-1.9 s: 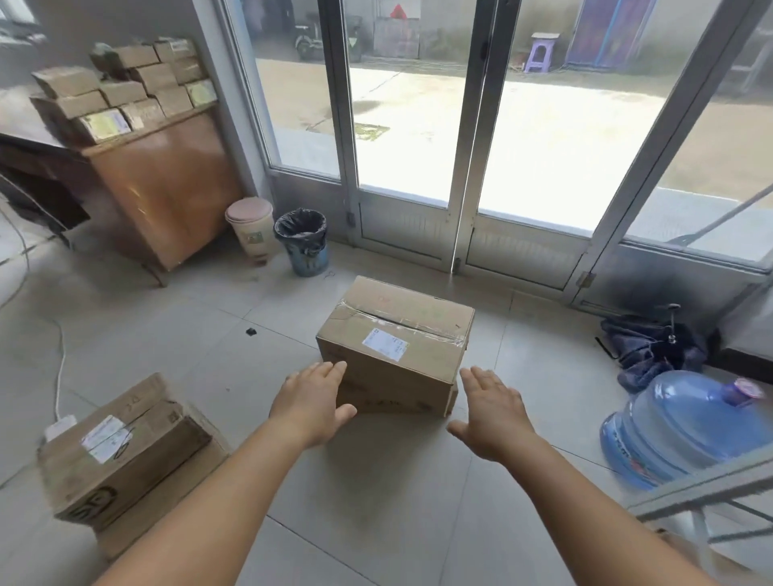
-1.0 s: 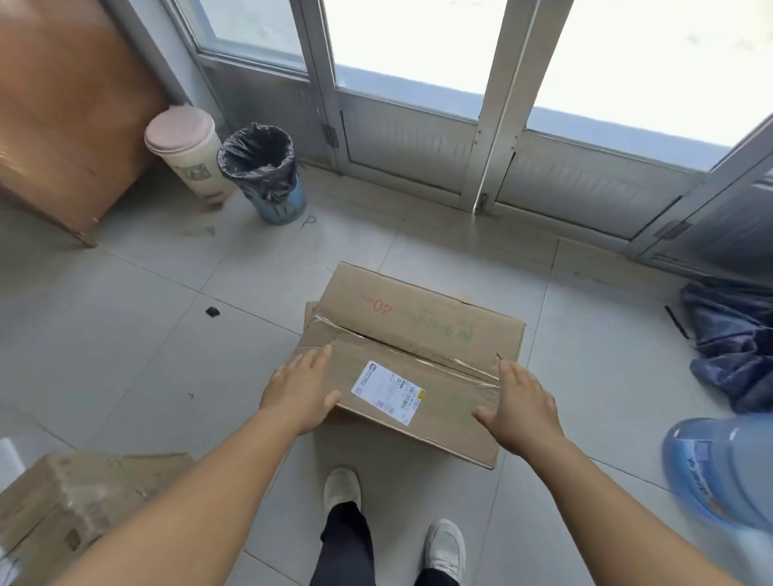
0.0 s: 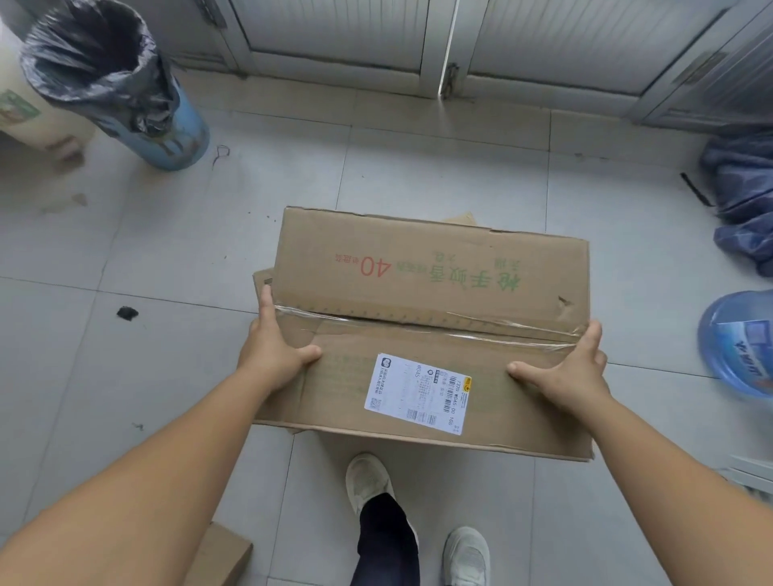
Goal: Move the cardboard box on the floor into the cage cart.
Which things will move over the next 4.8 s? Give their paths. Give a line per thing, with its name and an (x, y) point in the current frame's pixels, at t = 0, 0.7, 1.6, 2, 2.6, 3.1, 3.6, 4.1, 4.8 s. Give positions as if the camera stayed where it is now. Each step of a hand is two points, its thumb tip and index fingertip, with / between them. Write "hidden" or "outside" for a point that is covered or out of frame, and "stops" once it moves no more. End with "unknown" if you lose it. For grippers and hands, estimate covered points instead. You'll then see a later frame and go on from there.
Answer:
cardboard box with red 40 and green print: (428, 331) (494, 368) hidden hidden hidden hidden hidden hidden outside
left hand: (319, 346)/(264, 284) (324, 427)/(209, 336) unknown
right hand: (508, 365)/(593, 318) (646, 422)/(764, 333) unknown

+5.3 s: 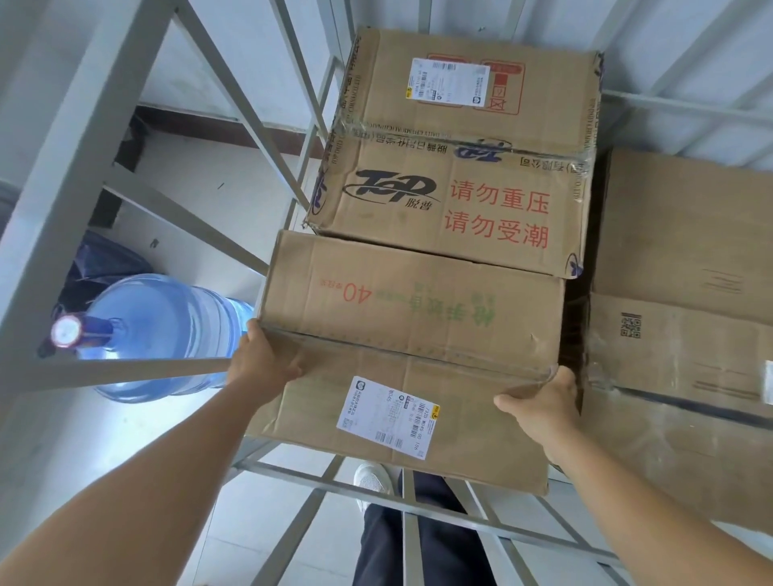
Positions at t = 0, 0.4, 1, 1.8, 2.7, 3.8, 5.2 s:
left hand: (307, 365)/(259, 323) (309, 375)/(264, 316) (305, 400)/(276, 287) unknown
right hand: (496, 397)/(545, 373) (498, 403)/(555, 364) (435, 416)/(472, 290) unknown

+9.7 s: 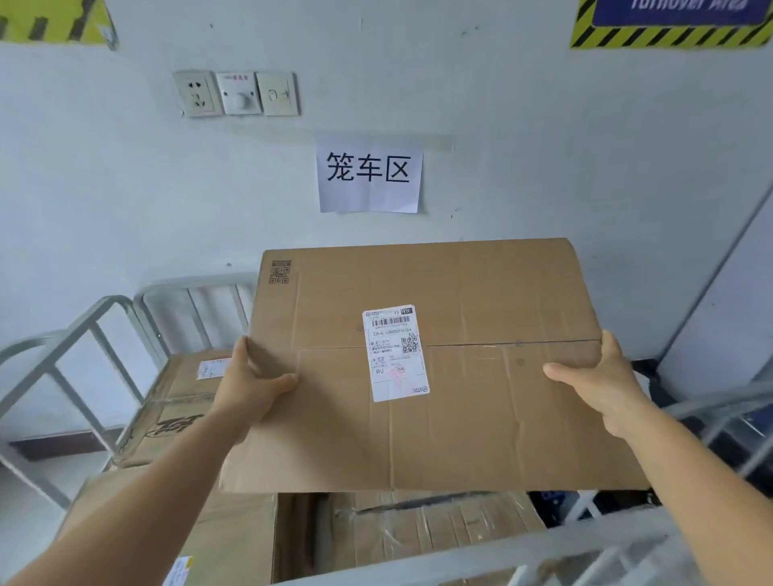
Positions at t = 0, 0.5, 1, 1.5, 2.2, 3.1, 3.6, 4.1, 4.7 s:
wide cardboard box with QR code and white label: (425, 360) (431, 366) (411, 385) (414, 387) (411, 391) stops
left hand: (294, 380)/(271, 351) (336, 358)/(303, 336) (343, 368)/(313, 353) (353, 374)/(323, 361) (350, 380)/(326, 367) (371, 408)/(345, 378) (381, 403)/(366, 381) (409, 384)/(404, 356) (495, 407)/(503, 366)
right hand: (545, 364)/(605, 327) (513, 351)/(553, 328) (477, 357)/(502, 339) (470, 363)/(491, 347) (465, 368)/(486, 353) (469, 401)/(481, 366) (458, 393)/(468, 366) (452, 388)/(461, 352) (538, 441)/(576, 396)

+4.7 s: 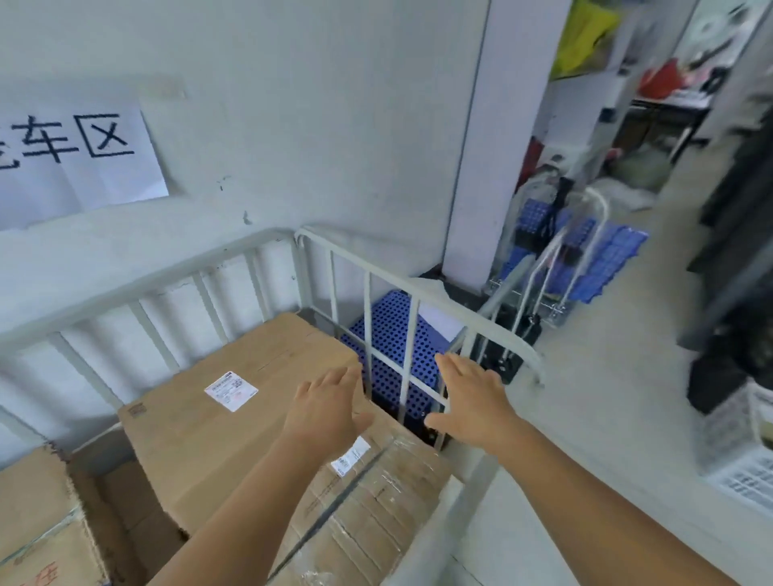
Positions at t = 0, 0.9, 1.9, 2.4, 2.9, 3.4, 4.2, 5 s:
left hand: (374, 403)/(361, 352) outside unknown
right hand: (423, 410)/(435, 347) outside unknown

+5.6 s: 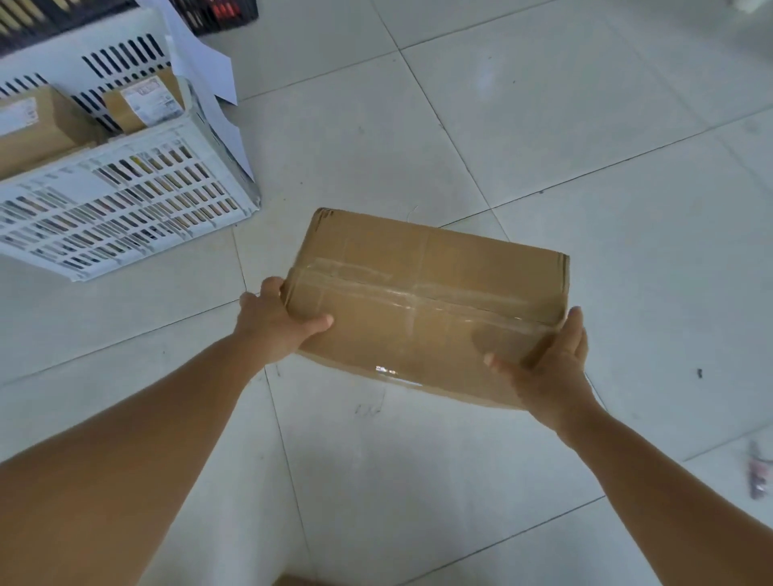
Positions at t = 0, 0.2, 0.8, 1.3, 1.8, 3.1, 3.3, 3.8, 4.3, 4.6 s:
small taped cardboard box with yellow sticker: (425, 304) (430, 334) (317, 337) hidden hidden hidden hidden hidden hidden hidden
left hand: (334, 316)/(284, 282) (339, 363)/(296, 315) outside unknown
right hand: (485, 357)/(565, 302) (485, 388)/(567, 328) outside/(754, 356) unknown

